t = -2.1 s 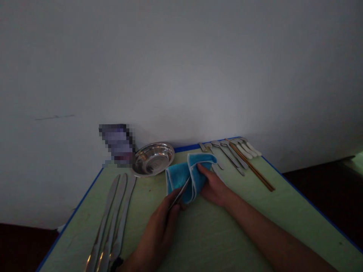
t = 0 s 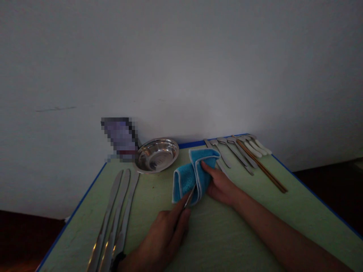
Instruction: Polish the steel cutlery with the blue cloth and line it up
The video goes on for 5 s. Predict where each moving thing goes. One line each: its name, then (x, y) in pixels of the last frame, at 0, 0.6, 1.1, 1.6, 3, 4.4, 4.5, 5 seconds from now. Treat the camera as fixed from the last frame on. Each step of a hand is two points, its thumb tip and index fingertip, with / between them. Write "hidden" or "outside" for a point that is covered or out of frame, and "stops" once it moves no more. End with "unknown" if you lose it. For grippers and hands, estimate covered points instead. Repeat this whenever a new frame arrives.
steel table knife: (192, 192) (195, 192) (198, 198) (197, 200) (190, 188) (190, 186) (189, 187) (185, 174)
left hand: (190, 212)/(193, 194) (185, 215)/(188, 201) (134, 159)/(121, 150) (134, 158)/(125, 150) (189, 202)/(190, 210) (185, 207)/(182, 227) (184, 206)/(182, 226) (179, 200)/(184, 211)
right hand: (200, 162)/(194, 164) (206, 157)/(202, 161) (204, 159)/(201, 162) (202, 160)/(199, 163) (197, 172)/(190, 174) (211, 153)/(200, 157) (213, 153)/(200, 157) (216, 154)/(199, 162)

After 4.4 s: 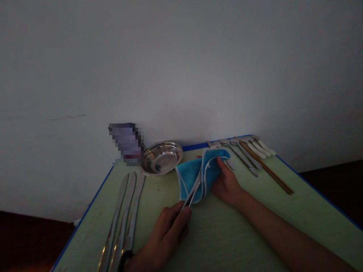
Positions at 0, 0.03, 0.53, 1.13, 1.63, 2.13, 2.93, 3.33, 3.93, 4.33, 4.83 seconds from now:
blue cloth: (201, 174) (201, 174) (200, 177) (204, 194) (206, 195) (206, 207) (218, 214) stops
steel table knife: (195, 188) (194, 188) (190, 176) (181, 168) (180, 169) (180, 169) (186, 167) (188, 168) stops
steel table knife: (209, 145) (209, 145) (209, 145) (209, 145) (209, 145) (209, 145) (216, 161) (218, 161) stops
left hand: (191, 209)/(188, 229) (190, 207)/(188, 228) (185, 201)/(190, 212) (176, 195)/(184, 197) (175, 192)/(182, 195) (174, 192)/(181, 196) (177, 194)/(184, 196) (179, 194)/(185, 198) stops
right hand: (214, 155)/(204, 159) (216, 155)/(204, 159) (219, 156)/(203, 164) (221, 197)/(216, 179) (197, 238)/(190, 212) (205, 216)/(207, 218) (227, 176)/(224, 170) (227, 169)/(230, 172) (228, 168)/(229, 172) stops

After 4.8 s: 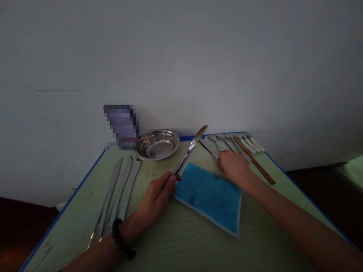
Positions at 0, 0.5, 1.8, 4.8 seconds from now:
blue cloth: (210, 196) (210, 196) (205, 184) (198, 175)
steel table knife: (187, 156) (187, 156) (197, 168) (197, 175)
steel table knife: (213, 153) (213, 153) (224, 152) (224, 152)
left hand: (176, 178)/(181, 183) (176, 178)/(181, 183) (185, 186)/(179, 203) (189, 202)/(187, 206)
right hand: (221, 158)/(222, 161) (220, 159)/(222, 160) (211, 164)/(205, 164) (198, 161)/(195, 163)

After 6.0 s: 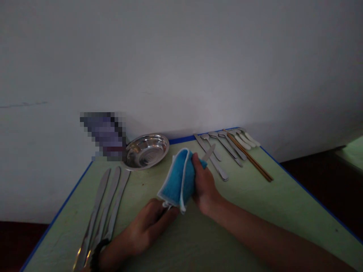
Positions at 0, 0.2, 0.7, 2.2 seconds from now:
blue cloth: (180, 179) (200, 160) (185, 171) hidden
steel table knife: (187, 181) (187, 188) (189, 184) (198, 181)
left hand: (177, 210)/(171, 223) (179, 215)/(168, 231) (181, 209)/(170, 232) (181, 207)/(172, 240)
right hand: (196, 154)/(189, 165) (209, 138)/(199, 145) (202, 146)/(192, 155) unknown

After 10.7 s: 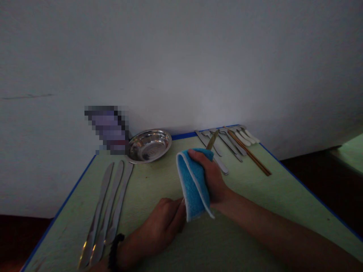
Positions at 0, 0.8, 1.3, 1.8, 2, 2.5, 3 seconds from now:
blue cloth: (194, 183) (198, 173) (226, 210) (222, 206) (230, 205) (253, 198) (220, 227)
steel table knife: (196, 175) (202, 157) (187, 196) (187, 194) (201, 191) (216, 184) (215, 194)
left hand: (192, 210)/(185, 228) (178, 193)/(178, 214) (162, 189)/(165, 208) (171, 194)/(169, 212) (171, 197)/(170, 213) (175, 197)/(177, 198) (184, 211)/(183, 222)
right hand: (190, 152)/(193, 165) (196, 141)/(191, 157) (195, 205)/(205, 207) (190, 200)/(201, 199) (198, 203)/(211, 200) (219, 192)/(227, 188) (187, 223)/(195, 213)

